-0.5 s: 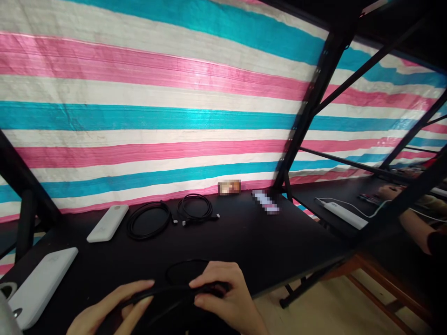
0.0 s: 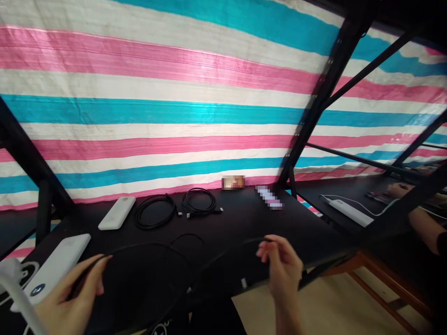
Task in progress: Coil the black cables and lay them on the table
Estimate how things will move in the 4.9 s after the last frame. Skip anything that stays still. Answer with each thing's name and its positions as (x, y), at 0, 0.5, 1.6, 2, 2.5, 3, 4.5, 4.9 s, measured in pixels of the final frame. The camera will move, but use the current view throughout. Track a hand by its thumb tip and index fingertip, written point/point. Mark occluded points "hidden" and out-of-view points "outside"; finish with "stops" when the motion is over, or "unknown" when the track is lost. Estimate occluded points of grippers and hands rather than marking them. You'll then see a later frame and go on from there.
thick black cable: (192, 274) (210, 260) (198, 283) (196, 293) (191, 306) (195, 295) (236, 281) (239, 296)
right hand: (269, 240)/(265, 239) (356, 267)/(353, 268) (225, 243)/(217, 248) (209, 246)/(197, 247) (196, 310)/(188, 256) (209, 309)/(205, 300) unknown

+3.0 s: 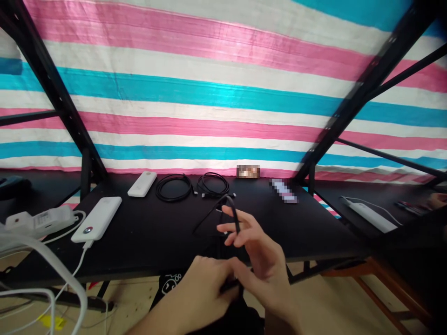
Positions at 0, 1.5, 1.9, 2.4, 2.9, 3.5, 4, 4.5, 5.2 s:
thick black cable: (222, 244) (245, 253) (251, 261) (218, 242) (219, 243) (234, 248) (218, 231) (220, 232) (231, 247)

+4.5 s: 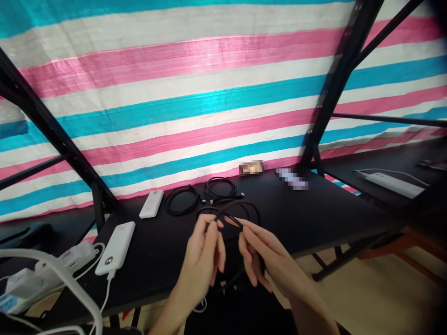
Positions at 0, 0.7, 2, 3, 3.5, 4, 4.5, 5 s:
thick black cable: (230, 237) (245, 251) (227, 232) (255, 225) (257, 212) (261, 255) (266, 261) (256, 254)
left hand: (218, 224)/(224, 229) (225, 254)/(219, 248) (169, 225)/(168, 221) (264, 272)/(257, 244) (216, 209)/(219, 214) (184, 227)/(184, 226) (193, 240)/(192, 234) unknown
right hand: (241, 227)/(226, 219) (253, 228)/(226, 241) unknown

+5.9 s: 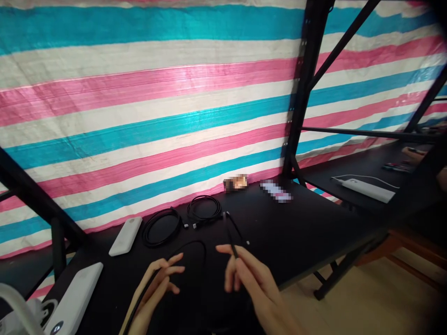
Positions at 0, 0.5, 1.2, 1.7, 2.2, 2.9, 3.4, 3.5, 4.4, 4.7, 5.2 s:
thick black cable: (204, 279) (198, 275) (182, 298) (205, 268) (186, 277) (203, 323) (197, 310) (198, 308) (216, 261) (201, 285) (199, 296)
left hand: (170, 276)/(173, 264) (179, 276)/(195, 259) (144, 310)/(148, 285) (161, 289)/(168, 277) (150, 289)/(161, 272) (212, 331)/(217, 327) (191, 311)/(191, 304) (193, 309)/(190, 304) (201, 291)/(201, 270) (172, 275)/(177, 271) (169, 286)/(159, 273)
right hand: (236, 259)/(218, 251) (183, 317)/(183, 292) (206, 294)/(219, 316) (248, 245)/(252, 268) (221, 262)/(220, 282) (225, 311)/(217, 251) (218, 308)/(215, 306) (220, 304)/(221, 308) (240, 272)/(243, 284) (212, 298)/(227, 296) (216, 277)/(212, 264)

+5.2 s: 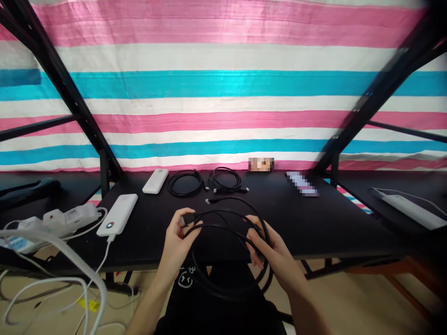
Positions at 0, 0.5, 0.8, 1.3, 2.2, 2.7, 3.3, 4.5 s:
thick black cable: (229, 237) (237, 243) (240, 236) (241, 236) (244, 234) (231, 243) (232, 215) (222, 193)
left hand: (204, 223)/(193, 212) (195, 224)/(213, 218) (191, 218)/(211, 219) (203, 236)/(200, 224) (207, 243)/(201, 217) (202, 223)/(215, 220) (221, 213)/(220, 224) (199, 188)/(201, 195)
right hand: (249, 229)/(242, 220) (266, 224)/(256, 216) (282, 223)/(271, 215) (288, 224)/(278, 216) (286, 219)/(277, 213) (264, 237)/(257, 247) (242, 234)/(245, 204) (244, 198)/(236, 207)

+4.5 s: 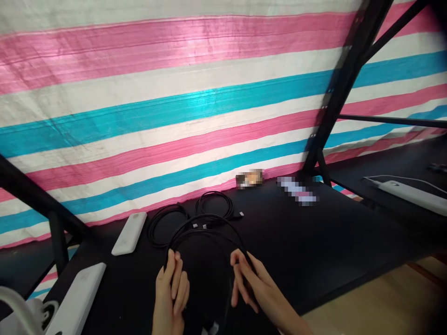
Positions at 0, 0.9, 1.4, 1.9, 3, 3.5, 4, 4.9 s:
thick black cable: (206, 247) outside outside outside (236, 309) (231, 316) outside outside
left hand: (173, 250)/(180, 256) outside outside outside (185, 302)/(186, 287) (220, 312)/(219, 302) outside outside/(205, 293)
right hand: (236, 252)/(228, 262) outside/(262, 284) unknown

